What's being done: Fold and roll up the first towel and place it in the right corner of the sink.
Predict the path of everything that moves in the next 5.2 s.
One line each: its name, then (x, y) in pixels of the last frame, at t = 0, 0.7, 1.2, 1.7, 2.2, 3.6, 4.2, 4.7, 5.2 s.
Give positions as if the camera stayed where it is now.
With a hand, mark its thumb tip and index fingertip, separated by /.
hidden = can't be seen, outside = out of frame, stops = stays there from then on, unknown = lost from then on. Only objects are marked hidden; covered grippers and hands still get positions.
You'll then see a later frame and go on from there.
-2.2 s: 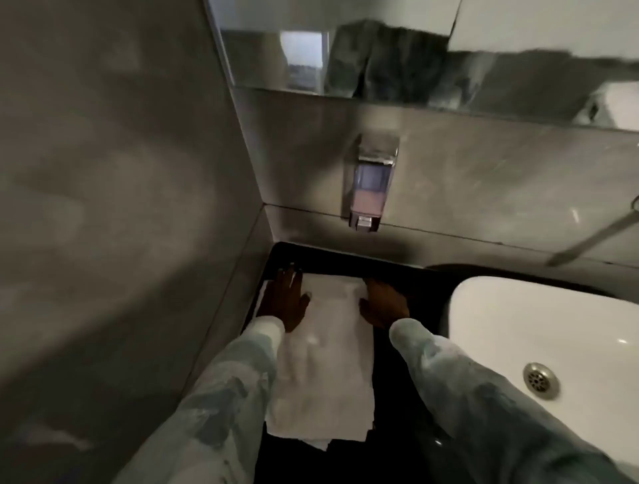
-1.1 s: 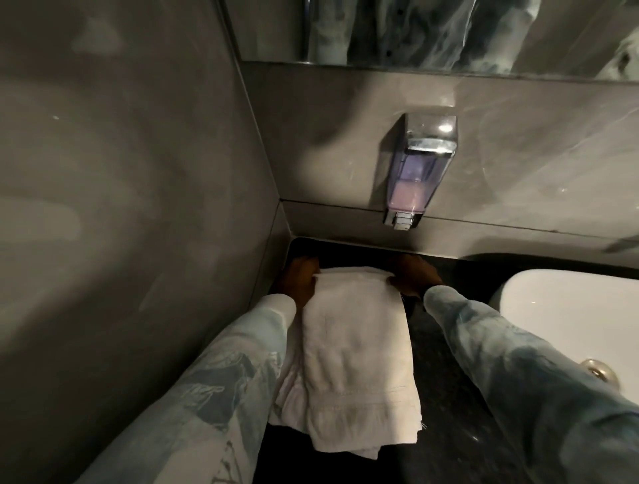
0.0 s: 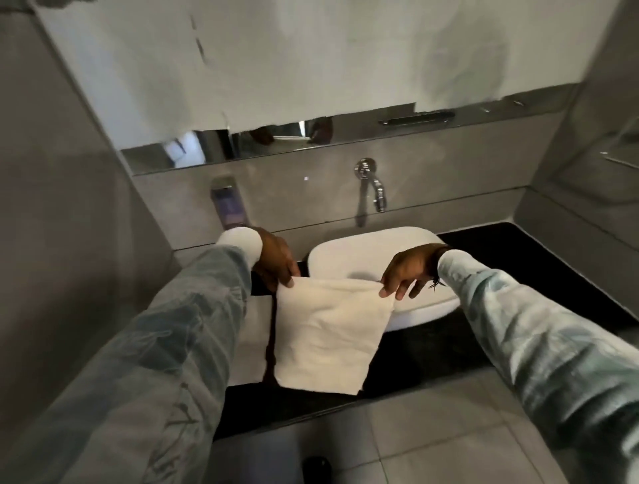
white folded towel: (327, 332) (554, 330) (564, 310) (538, 300) (524, 294) (526, 298) (525, 302) (528, 302) (531, 304)
left hand: (287, 285)/(296, 282) (511, 285)/(516, 285) (518, 258)/(520, 255) (488, 255)/(491, 254) (478, 249)/(480, 247) (490, 255)/(488, 256) (488, 266)/(490, 258) (488, 270)/(489, 263) (496, 283)/(497, 273)
right hand: (385, 300)/(384, 292) (624, 307)/(623, 307) (596, 272)/(601, 271) (549, 260)/(547, 260) (527, 254)/(525, 251) (540, 266)/(534, 264) (539, 278)/(543, 272) (542, 270)/(539, 264) (547, 286)/(556, 280)

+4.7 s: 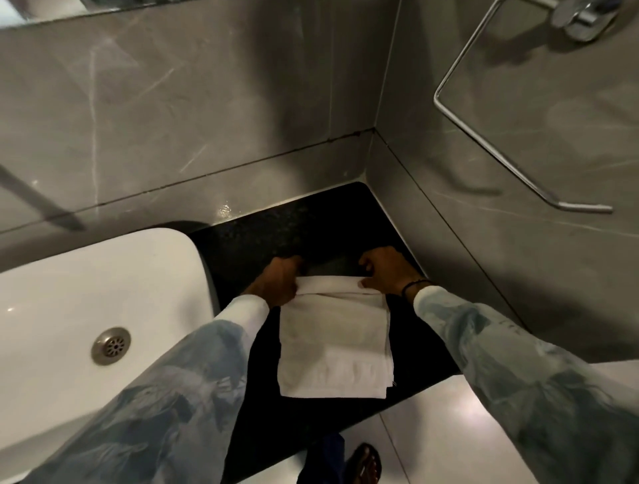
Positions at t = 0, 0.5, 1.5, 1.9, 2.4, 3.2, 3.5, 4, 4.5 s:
white folded towel: (334, 337) (335, 345) (330, 362) (334, 377) (334, 393) (343, 381) (341, 355) (345, 368) (345, 382)
left hand: (292, 286)/(300, 270) (292, 314)/(298, 295) (293, 326)/(298, 309) (295, 362)/(298, 350) (298, 381)/(302, 346) (295, 392)/(302, 364) (298, 374)/(302, 351) (312, 390)/(306, 355) (316, 409)/(321, 365)
right hand: (359, 287)/(362, 271) (361, 314)/(373, 305) (367, 343)/(367, 326) (349, 366)/(367, 361) (359, 385)/(355, 358) (365, 384)/(368, 356) (371, 351)/(371, 324) (372, 360)/(374, 332) (384, 404)/(366, 356)

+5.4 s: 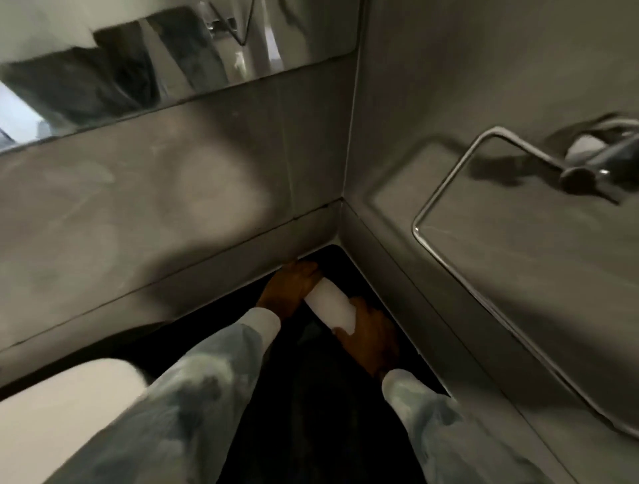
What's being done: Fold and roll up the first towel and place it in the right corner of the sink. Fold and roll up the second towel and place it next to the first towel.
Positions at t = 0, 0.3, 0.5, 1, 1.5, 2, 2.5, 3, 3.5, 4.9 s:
white folded towel: (332, 305) (338, 287) stops
white folded towel: hidden hidden hidden hidden outside outside outside outside outside (316, 455)
left hand: (296, 306)/(311, 282) (325, 255)/(327, 244) (325, 271)/(331, 253) (282, 356)/(271, 312) outside outside outside outside unknown
right hand: (331, 328)/(350, 300) (332, 305)/(352, 285) (332, 305)/(354, 283) (337, 384)/(370, 328) outside outside outside outside outside (377, 393)/(376, 386)

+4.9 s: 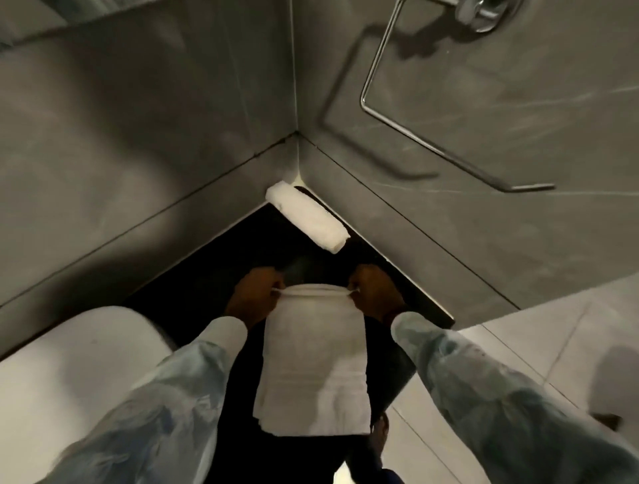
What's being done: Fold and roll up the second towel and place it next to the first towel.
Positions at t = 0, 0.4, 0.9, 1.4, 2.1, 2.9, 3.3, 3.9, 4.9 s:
white folded towel: (315, 361) (312, 355) (313, 358) (311, 350) (309, 354) (313, 348) (315, 355) (313, 366) (323, 410)
left hand: (271, 297)/(277, 296) (276, 300)/(280, 292) (277, 292)/(281, 285) (270, 303)/(283, 290) (282, 298)/(292, 282) (282, 309)/(288, 294) (285, 333)/(287, 313) (287, 354)/(289, 332) (286, 436)/(291, 404)
right hand: (358, 299)/(357, 293) (353, 301)/(359, 299) (345, 294)/(350, 285) (358, 301)/(351, 293) (347, 312)/(349, 296) (350, 320)/(350, 321) (342, 334)/(343, 314) (337, 360)/(342, 346) (352, 436)/(343, 394)

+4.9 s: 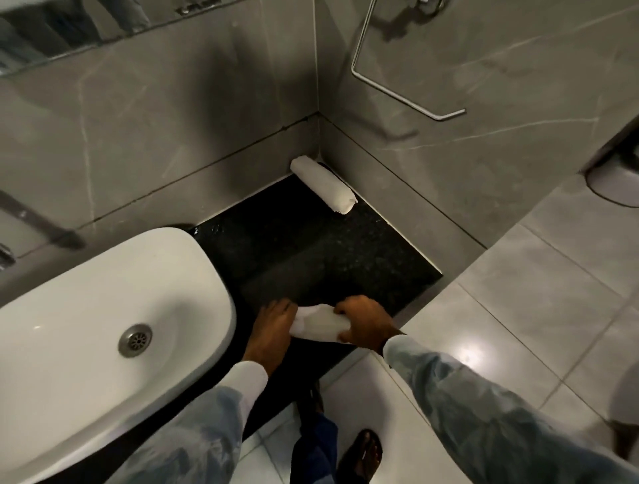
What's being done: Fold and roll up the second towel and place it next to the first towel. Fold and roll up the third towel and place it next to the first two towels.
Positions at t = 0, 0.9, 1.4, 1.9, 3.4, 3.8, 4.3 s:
white folded towel: (319, 323) (311, 234) (297, 194) (294, 188) hidden hidden hidden
left hand: (288, 333)/(295, 312) (287, 227)/(304, 211) (294, 177)/(297, 175) (270, 185)/(270, 172) outside outside outside
right hand: (339, 339)/(336, 312) (316, 249)/(327, 228) (303, 208)/(313, 195) (308, 211)/(321, 201) outside outside outside

